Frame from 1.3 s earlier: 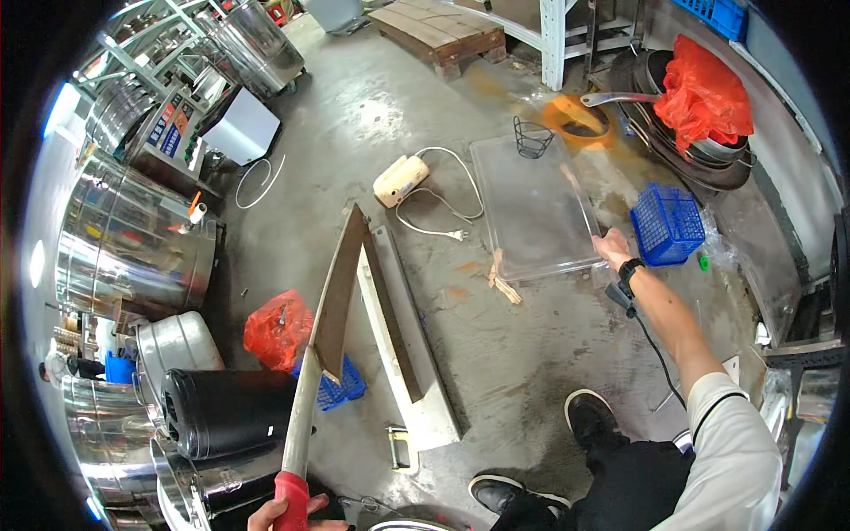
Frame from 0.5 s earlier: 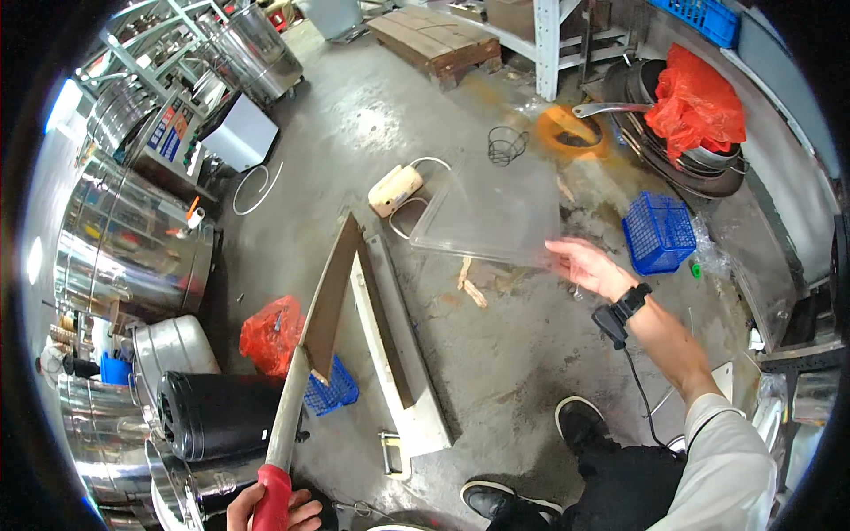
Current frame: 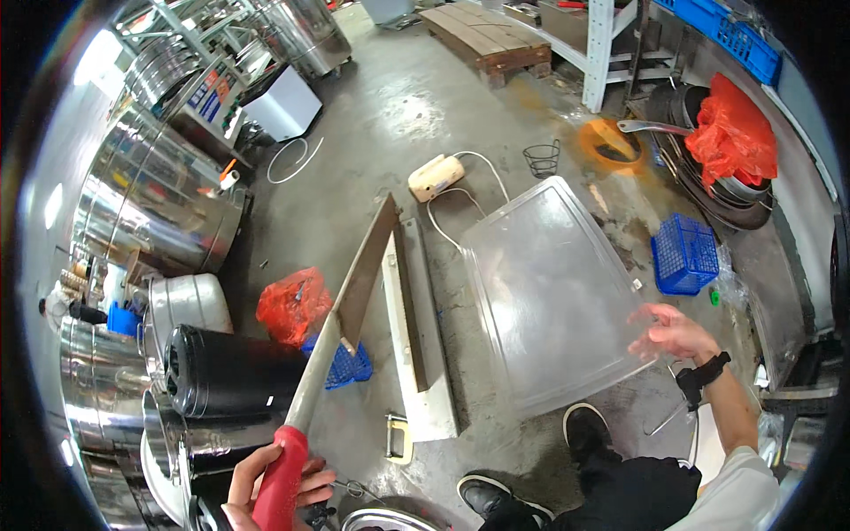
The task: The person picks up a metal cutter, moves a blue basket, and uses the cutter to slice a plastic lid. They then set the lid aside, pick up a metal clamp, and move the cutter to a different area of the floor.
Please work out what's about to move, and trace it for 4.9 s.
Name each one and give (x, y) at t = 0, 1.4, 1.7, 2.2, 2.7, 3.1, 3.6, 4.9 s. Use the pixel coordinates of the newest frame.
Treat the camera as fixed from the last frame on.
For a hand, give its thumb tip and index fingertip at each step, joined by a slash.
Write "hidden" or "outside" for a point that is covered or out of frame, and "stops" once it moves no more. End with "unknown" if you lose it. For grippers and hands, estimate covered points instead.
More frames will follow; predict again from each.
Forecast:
clear plastic lid: (555, 295) (447, 312) (455, 295) (467, 293) (471, 276) (466, 286) stops
metal lever cutter with red handle: (359, 292) (355, 316) (349, 304) (370, 300) (363, 293) (374, 304) (383, 297) (371, 332)
left hand: (214, 513)/(267, 445) (266, 512)/(301, 459) (222, 510)/(271, 447) (279, 520)/(301, 464) (228, 503)/(263, 446) (305, 503)/(300, 464) (343, 509)/(327, 467) (389, 514)/(379, 518)
right hand: (650, 330)/(632, 316) (492, 244)/(484, 248) (496, 209)/(495, 217) (547, 231)/(541, 248) (549, 244)/(548, 257) (544, 266)/(543, 280) (549, 260)/(547, 275) (540, 268)/(539, 282)

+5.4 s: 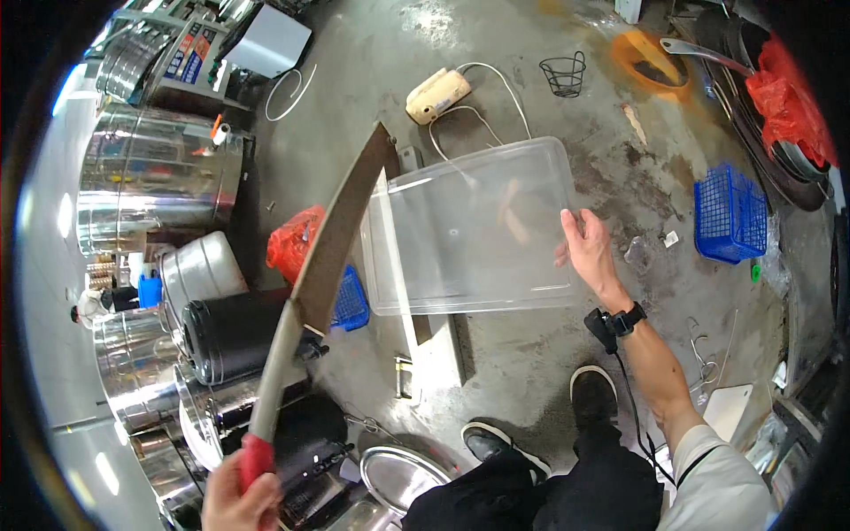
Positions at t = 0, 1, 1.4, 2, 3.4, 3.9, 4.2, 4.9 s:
clear plastic lid: (473, 231) (474, 238) (465, 242) (475, 241) (453, 248) (485, 244) (475, 245) (484, 234)
metal lever cutter with red handle: (332, 259) (382, 287) (390, 284) (358, 282) (378, 297) (357, 293) (407, 285) (402, 278)
left hand: (275, 477)/(276, 474) (402, 463)/(393, 469) (415, 453)/(406, 459) (376, 475)/(368, 477) (410, 456)/(402, 458) (354, 477)/(344, 473) (435, 434)/(426, 441) (431, 431)/(414, 435)

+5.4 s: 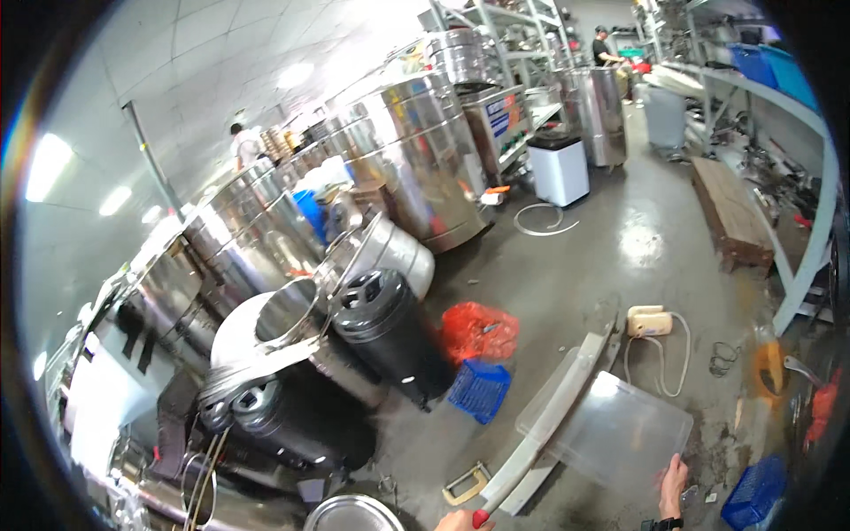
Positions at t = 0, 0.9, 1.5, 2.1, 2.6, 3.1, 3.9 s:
metal lever cutter with red handle: (555, 418) (535, 432) (530, 439) (545, 422) (579, 390) (552, 413) (552, 410)
left hand: (497, 519)/(480, 525) (495, 521)/(476, 529) (494, 516)/(480, 522) (479, 523)/(460, 530) (483, 489)/(454, 501) (464, 519)/(446, 524) (463, 513)/(448, 516)
right hand: (679, 449)/(666, 463) (681, 453)/(674, 461) (676, 456)/(670, 457) (660, 470)/(660, 465) (665, 466)/(659, 464) (656, 467)/(650, 466) (655, 468)/(650, 467)

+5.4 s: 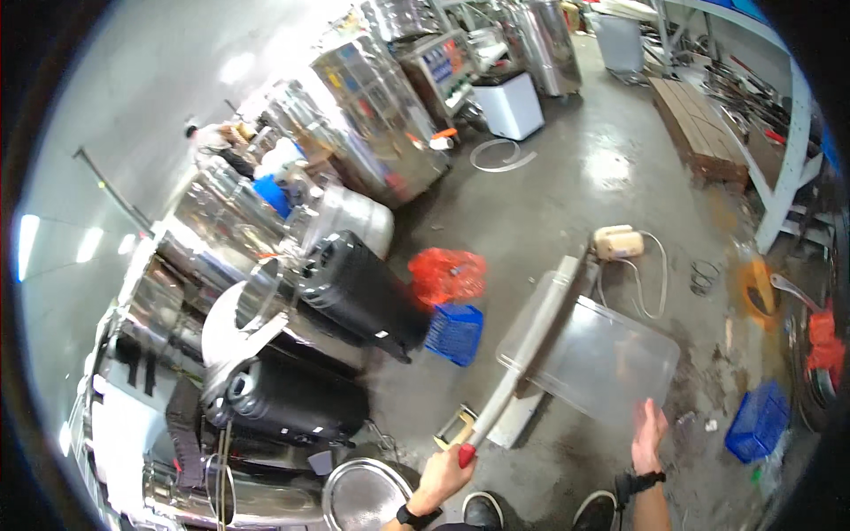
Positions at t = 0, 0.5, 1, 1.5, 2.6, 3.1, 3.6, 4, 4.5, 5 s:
clear plastic lid: (598, 356) (598, 349) (590, 354) (595, 352) (602, 348) (590, 328) (571, 352) (565, 400) (561, 406) (582, 368)
metal lever cutter with red handle: (538, 342) (534, 335) (529, 342) (527, 343) (525, 322) (521, 313) (522, 315) (523, 309) (526, 313) (537, 314)
left hand: (474, 454)/(460, 455) (475, 462)/(456, 455) (477, 473)/(463, 463) (456, 464)/(459, 455) (403, 413)/(436, 409) (397, 381)/(441, 381) (409, 374)/(448, 377) (401, 342)/(441, 332) (400, 342)/(426, 319) (393, 360)/(427, 341)
right hand: (650, 398)/(647, 396) (656, 390)/(654, 390) (652, 399)/(649, 399) (655, 393)/(652, 394) (643, 411)/(650, 370) (628, 362)/(621, 351) (640, 378)/(641, 365) (654, 409)/(659, 399) (656, 345)/(650, 350) (670, 333)/(664, 337)

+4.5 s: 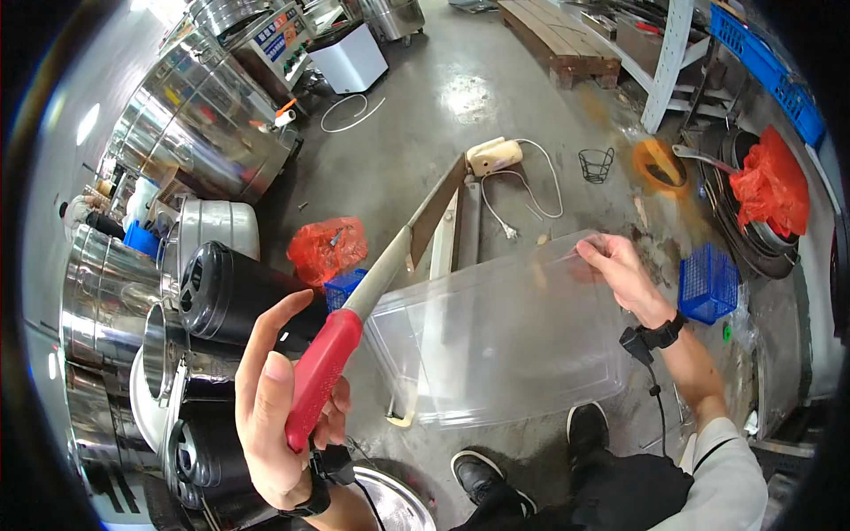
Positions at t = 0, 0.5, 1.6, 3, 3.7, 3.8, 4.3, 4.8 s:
clear plastic lid: (502, 339) (507, 292) (508, 287) (496, 283) (519, 278) (514, 275) (507, 278) (521, 286)
metal lever cutter with red handle: (418, 246) (427, 248) (449, 264) (435, 274) (424, 302) (422, 300) (433, 296) (421, 302)
left hand: (268, 341)/(304, 299) (276, 367)/(318, 326) (412, 437)/(400, 430) (411, 435)/(395, 430) (433, 420)/(413, 423) (431, 421)/(413, 422) (428, 417)/(413, 418) (393, 428)/(386, 389)
right hand: (581, 243)/(576, 250) (588, 229)/(583, 235) (583, 228)/(581, 236) (578, 222)/(576, 229) (600, 264)/(592, 277) (593, 286)/(585, 296) (594, 311)/(588, 321) (603, 302)/(594, 320)

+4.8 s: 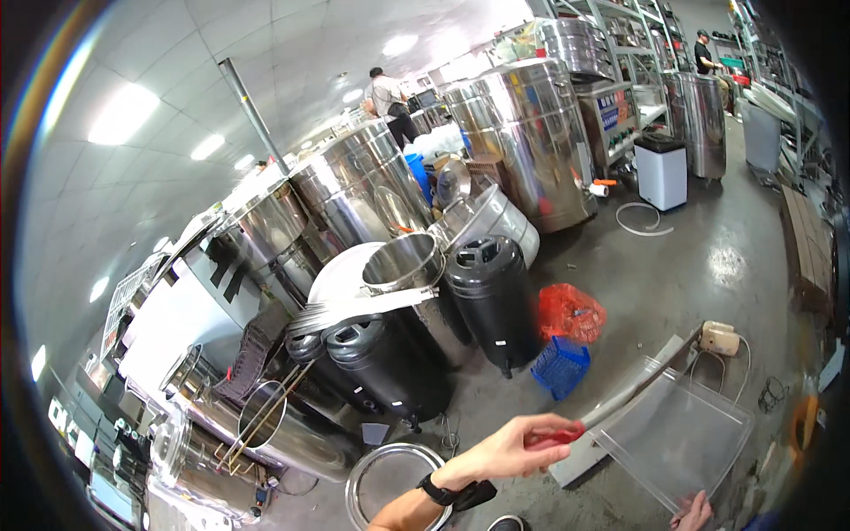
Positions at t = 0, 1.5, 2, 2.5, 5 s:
clear plastic lid: (675, 438) (714, 451) (702, 442) (702, 442) hidden
metal lever cutter with red handle: (631, 396) (626, 406) (617, 418) stops
left hand: (569, 449)/(577, 426) (529, 497)/(516, 494) (511, 456)/(506, 445) (533, 463)/(528, 454) outside
right hand: (705, 489)/(687, 499) (691, 523)/outside (589, 508)/(585, 518) (554, 499)/(552, 502) unknown

